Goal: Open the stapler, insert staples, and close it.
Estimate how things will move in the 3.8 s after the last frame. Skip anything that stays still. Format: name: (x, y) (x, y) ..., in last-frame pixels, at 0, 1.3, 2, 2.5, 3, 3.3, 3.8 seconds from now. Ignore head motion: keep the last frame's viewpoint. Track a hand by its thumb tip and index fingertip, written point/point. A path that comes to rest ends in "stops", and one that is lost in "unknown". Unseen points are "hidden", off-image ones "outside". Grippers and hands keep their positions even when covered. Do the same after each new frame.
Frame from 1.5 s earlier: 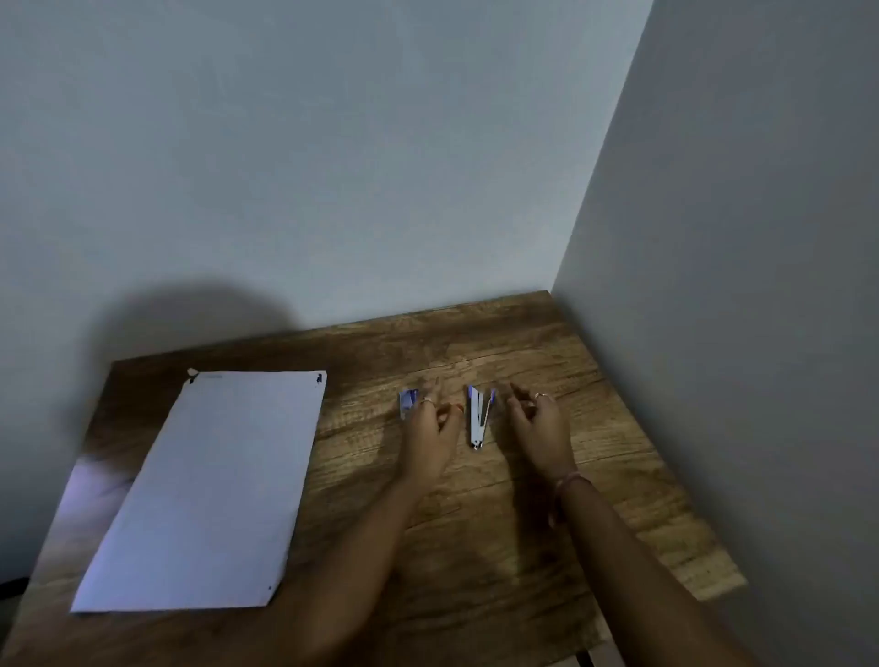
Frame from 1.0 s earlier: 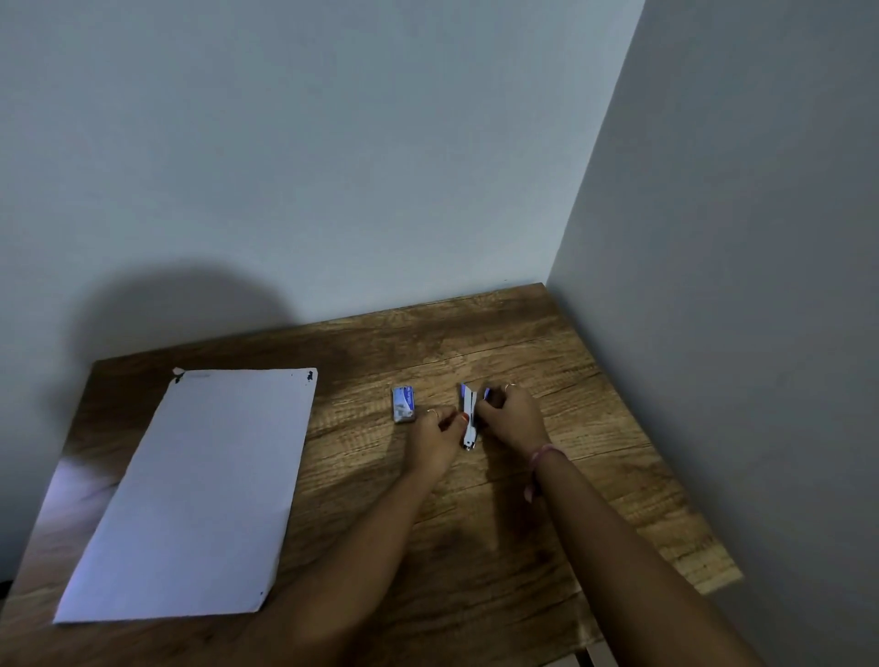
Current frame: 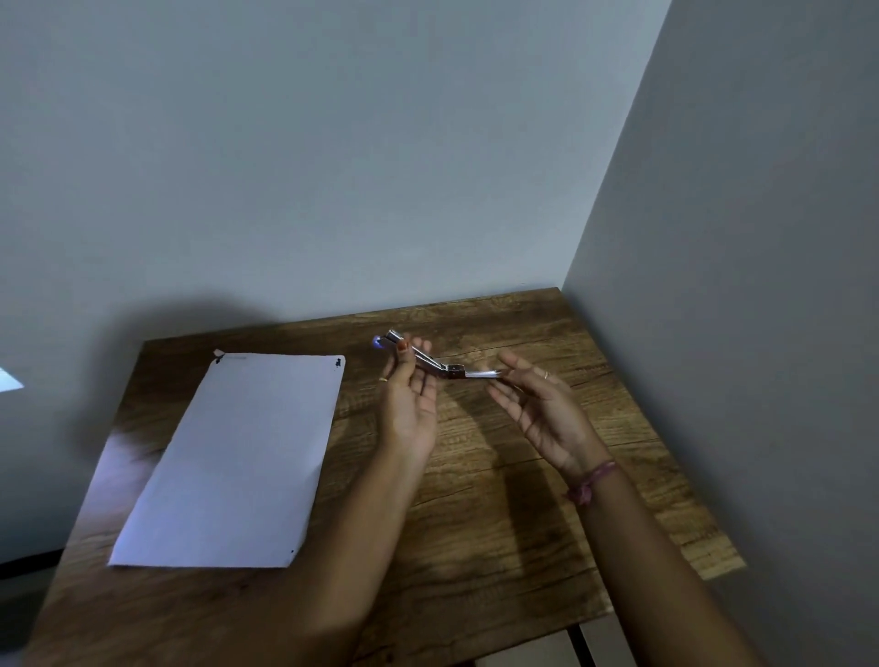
metal stapler with blue tips: (442, 367) (459, 400) (468, 391) (455, 410) (457, 420) (459, 429) (455, 429)
left hand: (413, 349)/(414, 338) (433, 337)/(439, 338) (451, 376)/(477, 384) (464, 390)/(478, 392) (464, 400)/(476, 402) (466, 409)/(476, 412) (461, 408)/(473, 407)
right hand: (504, 374)/(496, 356) (440, 358)/(443, 354) (501, 323)/(493, 326) (493, 353)/(483, 339) (480, 377)/(479, 368) (478, 401)/(475, 393) (464, 415)/(469, 400)

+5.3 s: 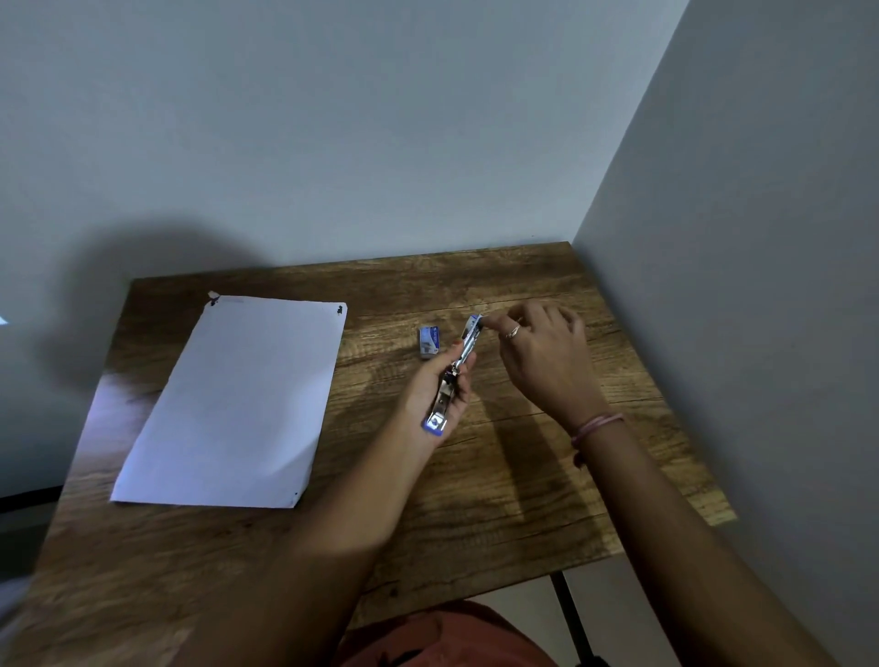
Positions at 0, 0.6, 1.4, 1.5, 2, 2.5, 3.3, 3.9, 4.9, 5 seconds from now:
metal stapler with blue tips: (452, 374) (447, 379) (431, 390) (432, 390) (437, 386) (436, 381) (459, 373) (447, 374) (504, 364) (502, 364)
left hand: (465, 348)/(473, 349) (456, 355)/(466, 357) (437, 370)/(454, 377) (439, 372)/(454, 378) (442, 370)/(456, 379) (447, 362)/(449, 359) (453, 375)/(455, 358) (444, 358)/(458, 355) (409, 393)/(408, 374) (414, 394)/(410, 373)
right hand: (507, 336)/(491, 316) (505, 354)/(477, 329) (498, 380)/(485, 356) (487, 379)/(469, 353) (469, 387)/(456, 356) (503, 396)/(486, 357) (534, 400)/(530, 369) (466, 388)/(463, 384) (522, 380)/(525, 376) (523, 382)/(525, 376)

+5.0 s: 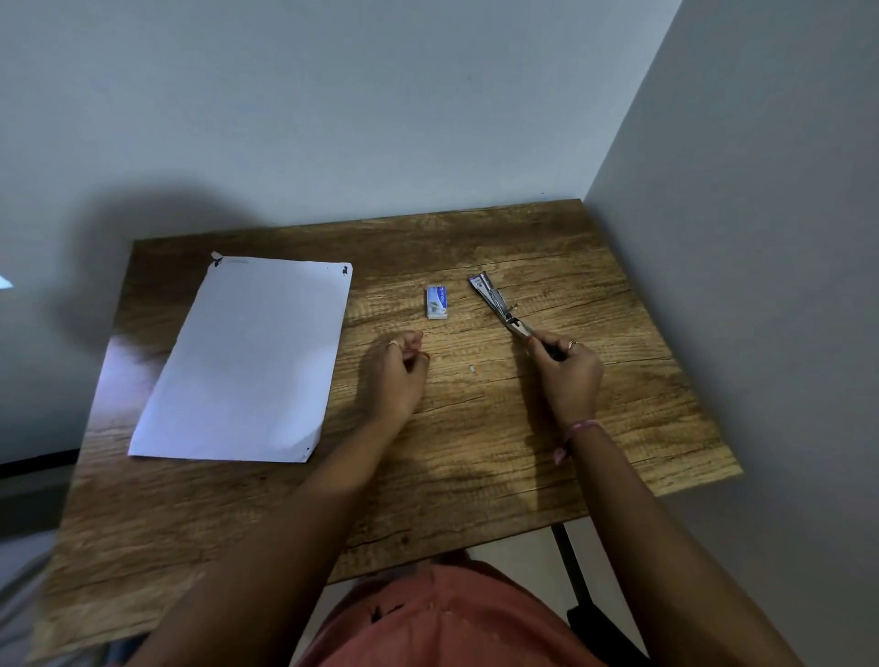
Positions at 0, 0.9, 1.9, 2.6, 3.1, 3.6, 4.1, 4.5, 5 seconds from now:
metal stapler with blue tips: (511, 320) (482, 302) stops
small blue staple box: (437, 301) (434, 301) (420, 330) (418, 323) stops
left hand: (422, 352)/(417, 332) (447, 332)/(438, 302) (425, 349)/(408, 317) (417, 348)/(392, 311) stops
right hand: (531, 341)/(534, 334) (513, 287)/(510, 276) (417, 326)/(432, 325) (421, 307)/(428, 310) (411, 329)/(417, 327) (404, 336)/(413, 334) (474, 328)/(480, 337) (478, 358)/(480, 353) (465, 366)/(469, 364)

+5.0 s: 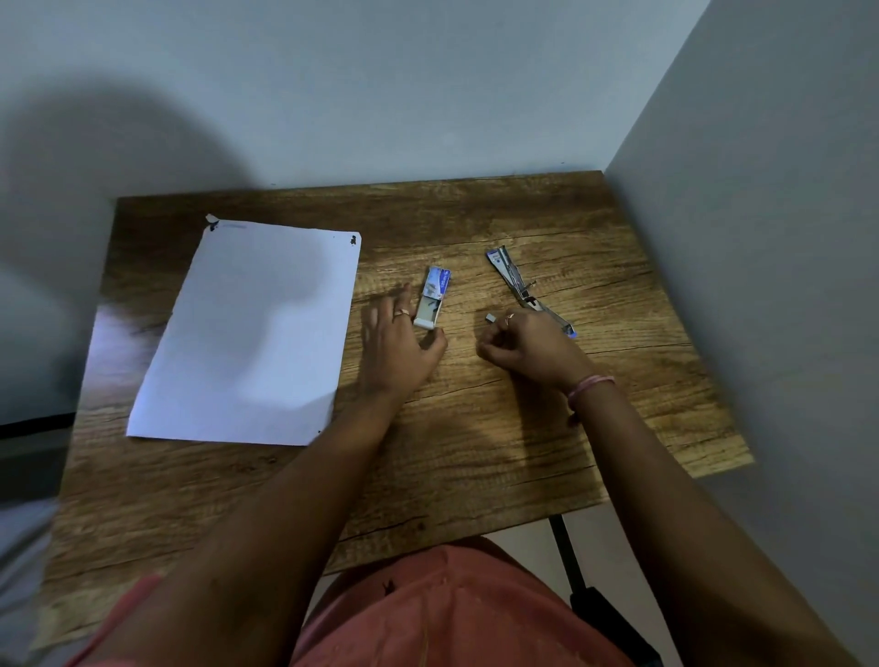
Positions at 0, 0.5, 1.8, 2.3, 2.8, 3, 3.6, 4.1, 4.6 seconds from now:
metal stapler with blue tips: (527, 298) (527, 298) (527, 298) (527, 298) (559, 295) (560, 295) (561, 294) (576, 294) (545, 292)
short strip of staples: (490, 318) hidden hidden (490, 318) (520, 358) (519, 358) (543, 363) (564, 324) (550, 288)
left hand: (440, 329)/(403, 285) (434, 335)/(404, 287) (430, 329)/(406, 285) (425, 298)/(403, 274) (546, 296)/(521, 282) (539, 290)/(526, 280) (500, 286)/(524, 299) (503, 287)/(507, 263) (518, 309)/(495, 277)
right hand: (483, 349)/(487, 346) (449, 284)/(445, 284) (470, 321)/(465, 285) (495, 316)/(499, 319) (527, 359)/(522, 354) (531, 359)/(524, 356) (551, 366)/(544, 364) (571, 330)/(565, 324) (557, 290)/(559, 284)

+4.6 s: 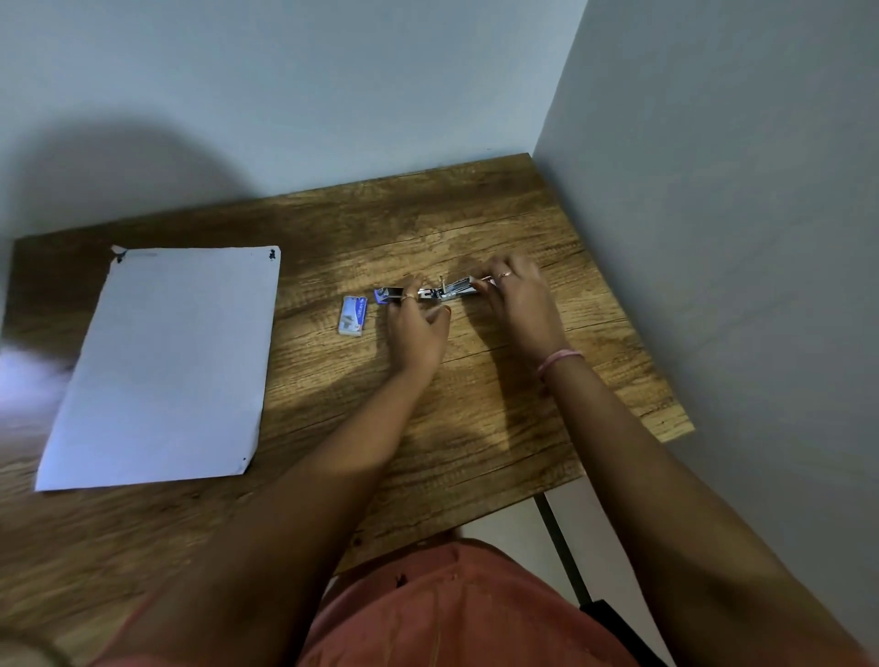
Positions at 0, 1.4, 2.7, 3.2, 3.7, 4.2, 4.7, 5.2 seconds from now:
left hand: (445, 306)/(419, 276) (431, 298)/(423, 271) (433, 300)/(431, 274) (433, 300)/(430, 272) (427, 299)/(431, 277) (424, 298)/(429, 283) (425, 303)/(436, 294) (417, 301)/(439, 293)
right hand: (479, 282)/(483, 275) (446, 295)/(446, 278) (453, 293)/(456, 289) (471, 303)/(454, 291) (499, 306)/(473, 297) (501, 314)/(479, 306) (476, 339)/(482, 294) (468, 340)/(481, 288)

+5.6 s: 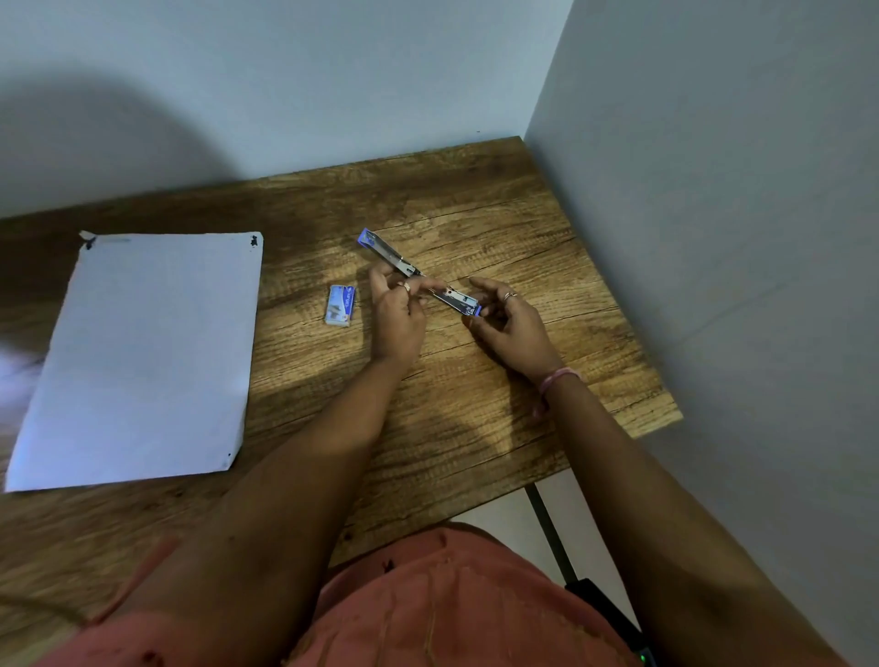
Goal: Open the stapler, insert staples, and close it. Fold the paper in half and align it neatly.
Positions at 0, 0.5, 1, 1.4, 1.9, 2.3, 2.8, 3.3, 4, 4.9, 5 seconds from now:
metal stapler with blue tips: (420, 278) (418, 272) (425, 280) (441, 300) (439, 302) (428, 302) (427, 276) (418, 284) (424, 292) stops
left hand: (409, 295)/(439, 283) (402, 279)/(369, 258) (411, 283)/(411, 266) (428, 322)/(442, 309) (448, 329)/(449, 316) (432, 329)/(433, 314) (425, 334)/(421, 318) (396, 357)/(406, 345) (82, 340)/(97, 328) (72, 339)/(69, 339) (65, 334)/(62, 336)
right hand: (468, 321)/(468, 281) (470, 314)/(469, 282) (477, 286)/(480, 269) (461, 261)/(425, 275) (448, 265)/(423, 285) (416, 284)/(403, 298) (412, 284)/(413, 287) (408, 290)/(424, 279) (260, 320)/(264, 312) (217, 327)/(250, 286) (222, 323)/(241, 301)

